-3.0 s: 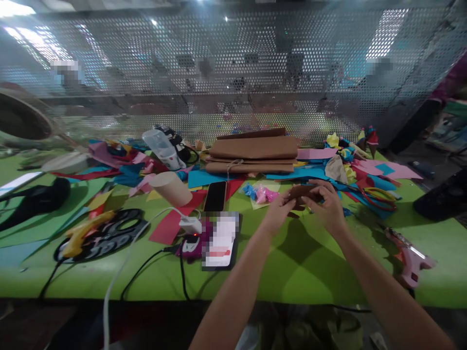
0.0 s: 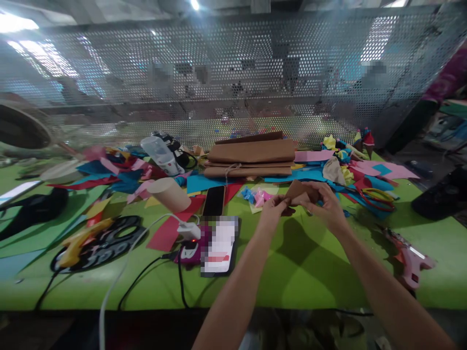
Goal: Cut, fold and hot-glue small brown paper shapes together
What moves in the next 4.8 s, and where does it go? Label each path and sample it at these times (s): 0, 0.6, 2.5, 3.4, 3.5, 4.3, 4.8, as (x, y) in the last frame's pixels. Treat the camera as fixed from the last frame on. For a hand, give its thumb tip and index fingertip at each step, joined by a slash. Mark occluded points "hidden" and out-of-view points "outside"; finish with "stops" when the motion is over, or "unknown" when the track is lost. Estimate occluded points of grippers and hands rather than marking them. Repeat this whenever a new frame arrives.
left hand: (293, 199)/(289, 200) (294, 203)/(297, 195) (303, 207)/(304, 199) (290, 194)/(296, 208) (291, 195)/(297, 212) (299, 206)/(303, 207) (298, 201)/(295, 212)
right hand: (303, 201)/(304, 185) (302, 200)/(305, 196) (306, 201)/(308, 181) (305, 199)/(308, 201) (306, 198)/(309, 200) (305, 198)/(311, 198) (309, 194)/(314, 198)

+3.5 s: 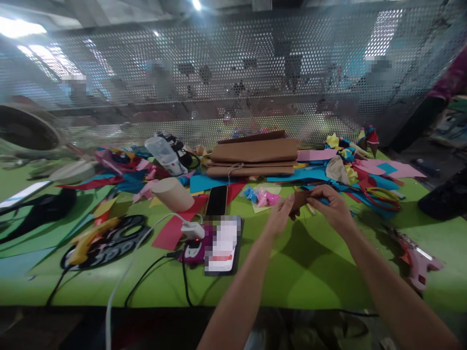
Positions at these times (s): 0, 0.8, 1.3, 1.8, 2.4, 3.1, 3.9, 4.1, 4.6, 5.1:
small folded brown paper piece: (299, 200) (301, 201) (301, 197) (304, 204) (308, 200) (308, 197) (310, 198) (311, 197) (308, 203) (303, 194)
left hand: (294, 195)/(299, 212) (302, 206)/(305, 206) (301, 201)/(298, 211) (299, 208)/(300, 216) (302, 202)/(301, 205) (303, 201)/(303, 205) (301, 202)/(303, 207) (301, 201)/(305, 208) (302, 205)/(300, 215) (296, 199)/(295, 210)
right hand: (309, 198)/(312, 200) (308, 198)/(314, 197) (312, 193)/(317, 197) (305, 201)/(308, 200) (312, 194)/(316, 194) (315, 191)/(319, 192) (315, 191)/(320, 192) (316, 190)/(321, 191) (308, 197)/(310, 197) (301, 199)/(302, 195)

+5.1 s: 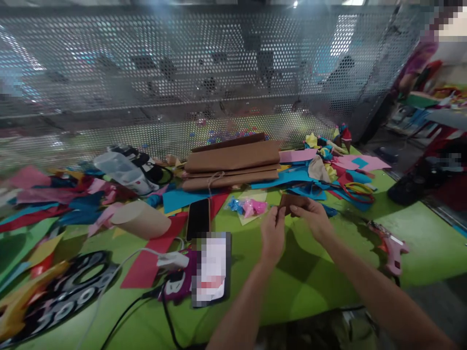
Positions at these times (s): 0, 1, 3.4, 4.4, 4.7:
scissors with red and yellow handles: (352, 191) (352, 191) hidden (325, 228) (327, 226)
left hand: (283, 208)/(284, 220) (279, 204)/(282, 208) (282, 206)/(282, 213) (286, 209)/(285, 216) (286, 209)/(285, 218)
right hand: (289, 209)/(289, 203) (300, 200)/(306, 205) unknown

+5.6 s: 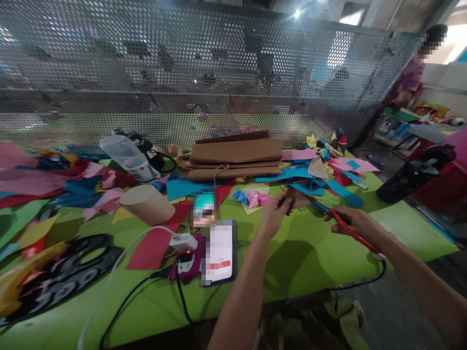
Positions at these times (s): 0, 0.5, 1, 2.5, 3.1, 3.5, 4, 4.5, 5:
scissors with red and yellow handles: (332, 213) (331, 213) (332, 214) (341, 190) stops
left hand: (292, 199)/(289, 208) (295, 200)/(291, 209) (295, 201)/(291, 210) (280, 191)/(289, 199) (284, 192)/(291, 191) (293, 198)/(292, 193) (296, 199)/(295, 185) (300, 201)/(299, 185) (298, 201)/(299, 187)
right hand: (328, 227)/(325, 221) (328, 228)/(323, 218) (327, 228)/(326, 222) (300, 191)/(298, 187) (304, 199)/(306, 197) (301, 203)/(301, 199) (300, 197)/(302, 197) (302, 192)/(306, 194) (304, 192)/(308, 194)

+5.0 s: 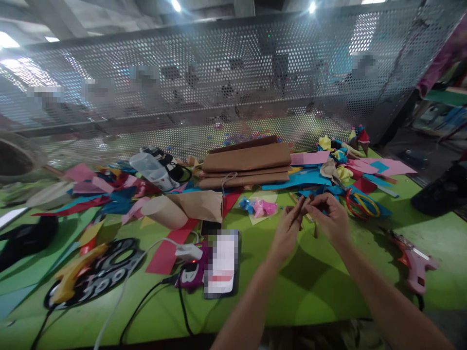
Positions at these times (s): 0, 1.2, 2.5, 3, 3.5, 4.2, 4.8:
small folded brown paper piece: (302, 207) (299, 213) (290, 210) (288, 208) (290, 208) (291, 211) (291, 213)
scissors with red and yellow handles: (355, 201) (355, 201) (355, 198) (358, 217) (330, 227) (329, 231) (335, 231)
left hand: (302, 214)/(304, 198) (310, 219)/(307, 210) (300, 212)/(298, 216) (297, 212)/(296, 214) (298, 213)/(295, 219) (300, 216)/(299, 218) (302, 216)/(302, 217)
right hand: (308, 205)/(313, 207) (307, 210)/(303, 197) (355, 205)/(361, 198) (357, 232)/(349, 213) (330, 247)/(323, 217) (326, 248)/(318, 226) (334, 252)/(328, 222)

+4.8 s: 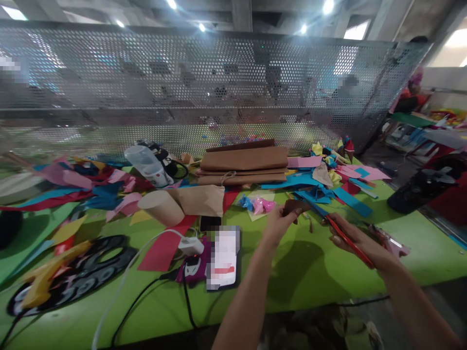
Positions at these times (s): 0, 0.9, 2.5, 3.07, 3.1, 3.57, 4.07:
scissors with red and yellow handles: (331, 223) (334, 221) (351, 203) stops
left hand: (303, 209)/(302, 211) (305, 211)/(305, 211) (293, 203)/(295, 199) (301, 205)/(306, 209) (301, 205)/(307, 209) (294, 203)/(300, 210) (289, 201)/(294, 212)
right hand: (330, 241)/(323, 216) (328, 232)/(325, 223) (302, 209)/(304, 206) (303, 212)/(304, 211) (303, 212)/(304, 211) (300, 216)/(303, 216) (297, 213)/(298, 213)

